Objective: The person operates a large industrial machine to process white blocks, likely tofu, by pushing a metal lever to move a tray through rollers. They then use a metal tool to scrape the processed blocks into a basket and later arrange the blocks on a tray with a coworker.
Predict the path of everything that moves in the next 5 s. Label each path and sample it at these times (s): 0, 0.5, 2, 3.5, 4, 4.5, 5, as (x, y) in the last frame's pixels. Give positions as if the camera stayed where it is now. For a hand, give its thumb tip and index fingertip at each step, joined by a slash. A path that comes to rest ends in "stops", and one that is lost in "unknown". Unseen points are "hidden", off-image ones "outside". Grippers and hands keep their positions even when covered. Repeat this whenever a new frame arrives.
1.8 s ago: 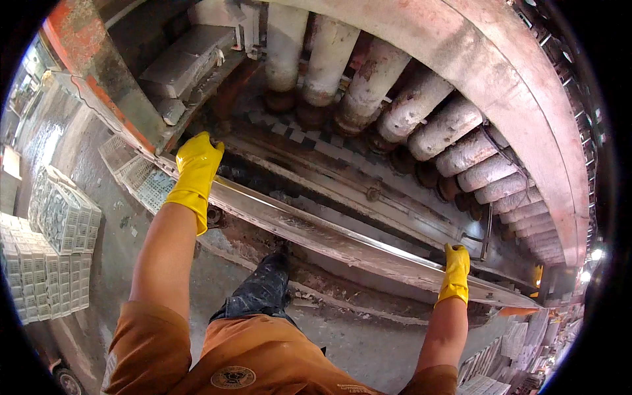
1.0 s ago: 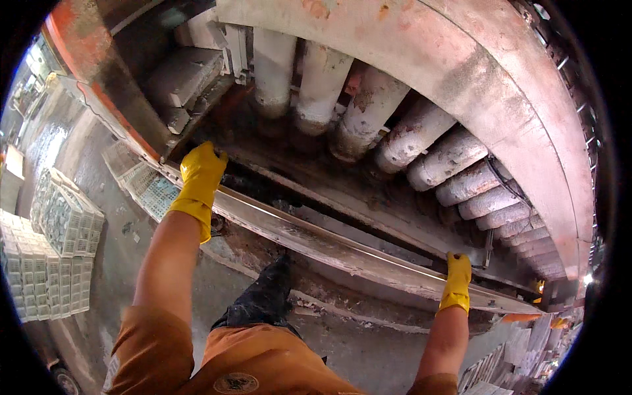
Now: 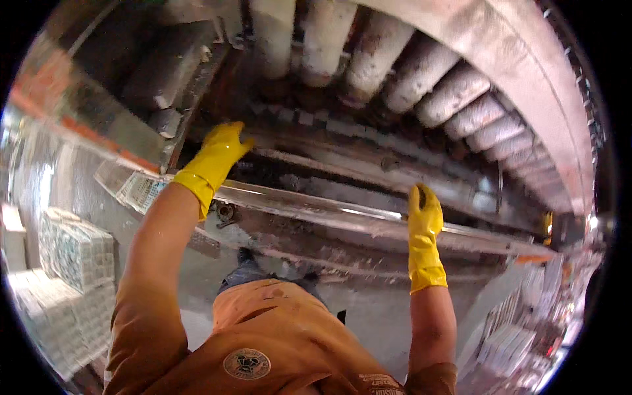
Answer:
small white square tile: hidden hidden (297, 100) hidden hidden (208, 251) hidden
left hand: (251, 142)/(239, 123) (251, 98)/(246, 90) (277, 95)/(290, 93) (234, 148)/(220, 141) (215, 123)/(202, 117) (214, 258)/(207, 250) (183, 356)/(184, 360)
right hand: (415, 188)/(420, 185) (411, 209)/(413, 205) (411, 209)/(413, 208) (454, 203)/(457, 203) (454, 183)/(456, 191) (429, 164)/(433, 165) (262, 125)/(273, 110)

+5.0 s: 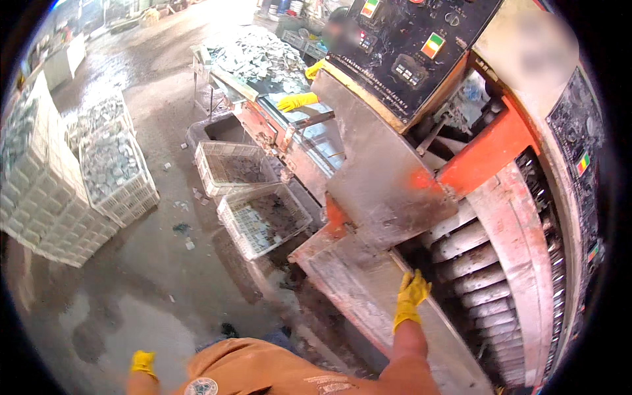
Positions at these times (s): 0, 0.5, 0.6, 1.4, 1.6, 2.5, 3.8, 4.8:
left hand: (152, 354)/(145, 354) (155, 312)/(148, 312) (146, 301)/(140, 304) (180, 150)/(176, 145) (212, 112)/(210, 104) (241, 89)/(236, 83) stops
right hand: (408, 273)/(418, 269) (408, 286)/(422, 281) (411, 290)/(426, 286) (287, 153)/(298, 160) (305, 145)/(314, 154) (327, 156)/(341, 158) (342, 189)/(356, 189) (316, 146)/(330, 144)

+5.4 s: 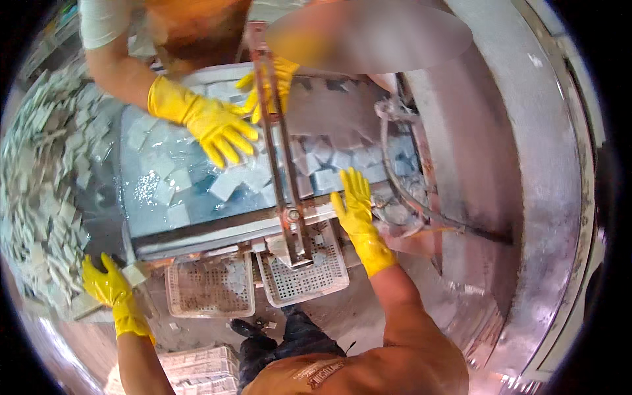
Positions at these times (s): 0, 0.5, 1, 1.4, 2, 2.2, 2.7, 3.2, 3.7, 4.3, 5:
left hand: (102, 255)/(86, 255) (110, 248)/(90, 249) (118, 236)/(93, 227) (107, 195)/(104, 195) (183, 177)/(159, 154) (214, 178)/(193, 152) (189, 210)/(167, 187) (243, 179)/(242, 159) (186, 209)/(180, 191) (265, 216)/(247, 182) (113, 160)/(97, 140)
right hand: (335, 194)/(347, 171) (277, 173)/(288, 153) (276, 148)/(303, 145) (268, 149)/(295, 146) (275, 157)/(290, 152) (252, 150)/(265, 142) (256, 152)/(276, 145) (260, 152)/(282, 145) (259, 153)/(279, 148) (269, 148)/(289, 143) (271, 151)/(291, 144)

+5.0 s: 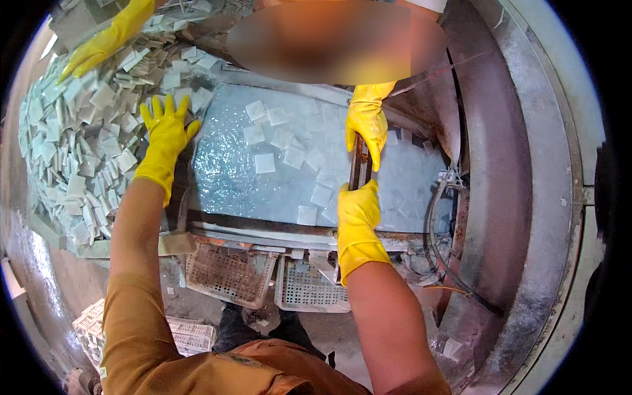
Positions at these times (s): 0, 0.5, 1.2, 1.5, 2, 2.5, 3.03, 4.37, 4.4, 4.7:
left hand: (195, 124)/(186, 97) (279, 130)/(283, 105) (302, 187)/(303, 161) (257, 181)/(257, 156) (301, 238)/(296, 204) (288, 164)/(267, 136) (316, 209)/(293, 176) (312, 217)/(307, 182) (313, 215)/(310, 180) (304, 217)/(305, 188)

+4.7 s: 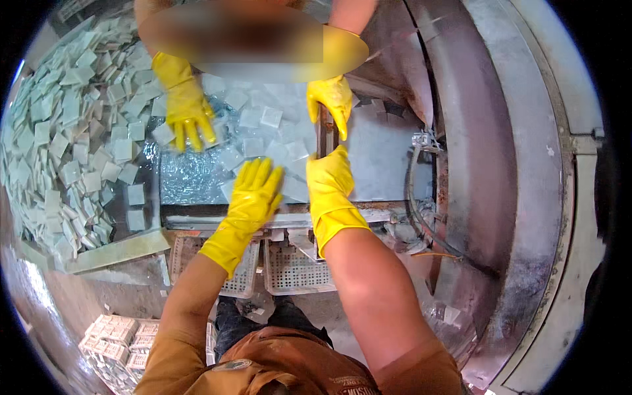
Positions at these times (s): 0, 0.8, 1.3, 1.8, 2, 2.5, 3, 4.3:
left hand: (278, 197)/(275, 168) (254, 165)/(260, 155) (236, 209)/(227, 183) (309, 158)/(306, 145) (290, 161)/(288, 145) (215, 198)/(194, 174) (179, 157)/(161, 138) (219, 164)/(203, 142)

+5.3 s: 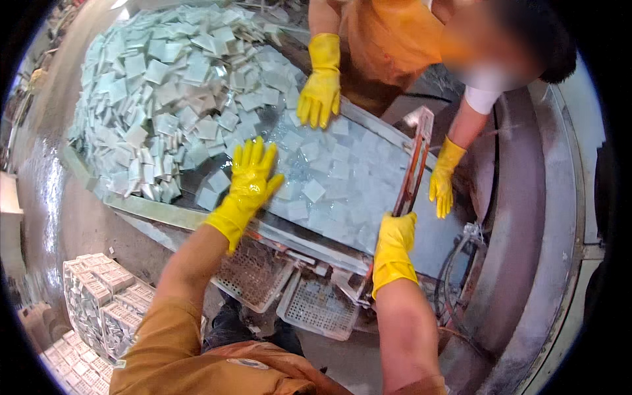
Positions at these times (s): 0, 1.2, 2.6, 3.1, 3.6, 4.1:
left hand: (280, 176)/(275, 149) (339, 209)/(325, 174) (289, 265)/(278, 240) (226, 384)/(215, 384) (179, 303)/(162, 289) (240, 175)/(202, 163)
right hand: (391, 213)/(407, 216) (400, 206)/(408, 202) (395, 180)/(395, 185) (381, 168)/(380, 174) (393, 204)/(396, 202) (392, 217)/(406, 218)

